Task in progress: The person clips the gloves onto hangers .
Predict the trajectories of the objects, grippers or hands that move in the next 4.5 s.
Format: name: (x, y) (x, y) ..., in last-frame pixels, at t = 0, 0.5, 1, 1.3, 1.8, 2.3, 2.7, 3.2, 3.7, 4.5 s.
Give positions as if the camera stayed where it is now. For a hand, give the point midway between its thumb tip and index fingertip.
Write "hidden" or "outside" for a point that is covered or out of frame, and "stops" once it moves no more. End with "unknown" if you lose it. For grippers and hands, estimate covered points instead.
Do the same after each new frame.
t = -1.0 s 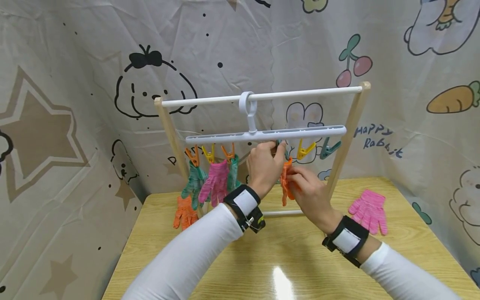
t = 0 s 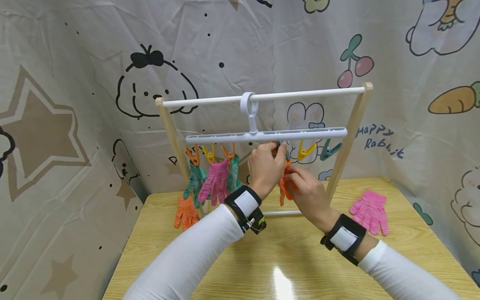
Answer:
left hand: (276, 152) (276, 152) (275, 153) (275, 153) (276, 153) (278, 153) (279, 153) (280, 152) (279, 153) (277, 164)

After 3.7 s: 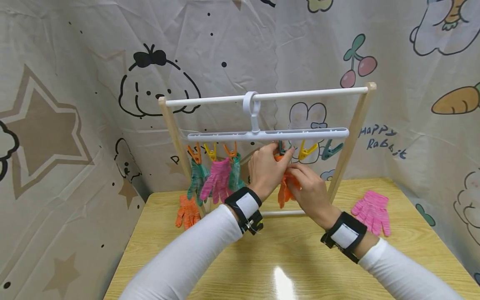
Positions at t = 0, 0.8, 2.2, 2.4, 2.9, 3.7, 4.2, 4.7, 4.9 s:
orange glove: (285, 185) (281, 180) (278, 163) stops
left hand: (282, 153) (279, 163) (261, 200) (258, 206) (252, 222) (241, 233) (229, 233) (213, 229) (205, 225)
right hand: (279, 174) (280, 175) (283, 204) (283, 209) (285, 224) (284, 237) (281, 239) (274, 237) (271, 239)

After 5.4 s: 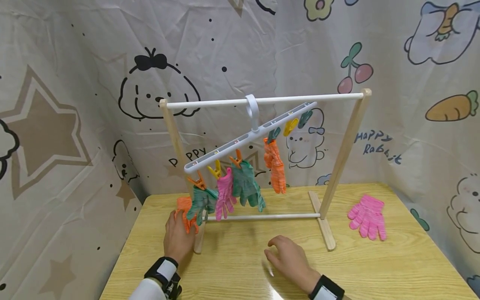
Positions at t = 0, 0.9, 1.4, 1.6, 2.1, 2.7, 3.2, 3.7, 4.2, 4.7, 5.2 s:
orange glove: (185, 212) (183, 213) (183, 219) (182, 222) (186, 226) (187, 234) (187, 241) (186, 249) (181, 244) (196, 239) (208, 245)
left hand: (186, 214) (190, 221) (182, 230) (180, 232) (181, 235) (183, 243) (185, 250) (186, 257) (180, 250) (195, 246) (207, 251)
right hand: (261, 245) (248, 255) (246, 256) (245, 256) (243, 256) (242, 263) (242, 264) (245, 262) (247, 259) (249, 253) (251, 251)

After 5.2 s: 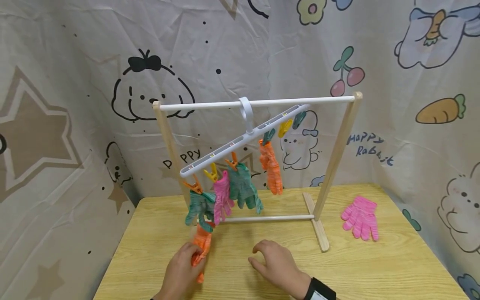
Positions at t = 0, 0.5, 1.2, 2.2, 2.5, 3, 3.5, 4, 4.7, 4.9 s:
orange glove: (202, 247) (214, 248) (228, 247) (251, 243) (256, 243) (263, 239) (272, 233) (279, 228) (286, 219) (288, 217)
left hand: (201, 253) (210, 256) (225, 254) (246, 253) (251, 253) (259, 248) (267, 242) (273, 238) (282, 230) (283, 228)
right hand: (246, 253) (249, 251) (254, 245) (264, 233) (268, 227) (272, 221) (280, 211) (290, 197) (287, 169) (285, 155)

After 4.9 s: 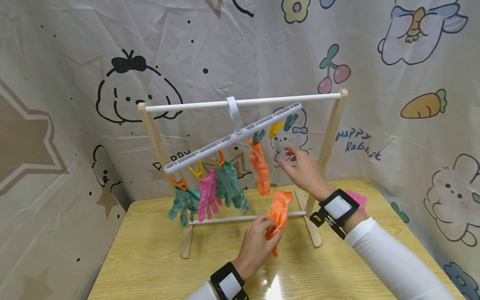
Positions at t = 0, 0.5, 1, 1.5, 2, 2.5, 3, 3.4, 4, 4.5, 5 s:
orange glove: (279, 215) (281, 214) (280, 213) (280, 212) (281, 204) (280, 195) (281, 180) (277, 177) (273, 177) (271, 175) (269, 174)
left hand: (275, 227) (277, 226) (276, 225) (276, 223) (277, 218) (277, 209) (278, 196) (274, 193) (270, 194) (266, 193) (265, 193)
right hand: (275, 154) (272, 134) (271, 132) (271, 137) (276, 139) (278, 139) (278, 142) (278, 144) (278, 146) (277, 149) (276, 151)

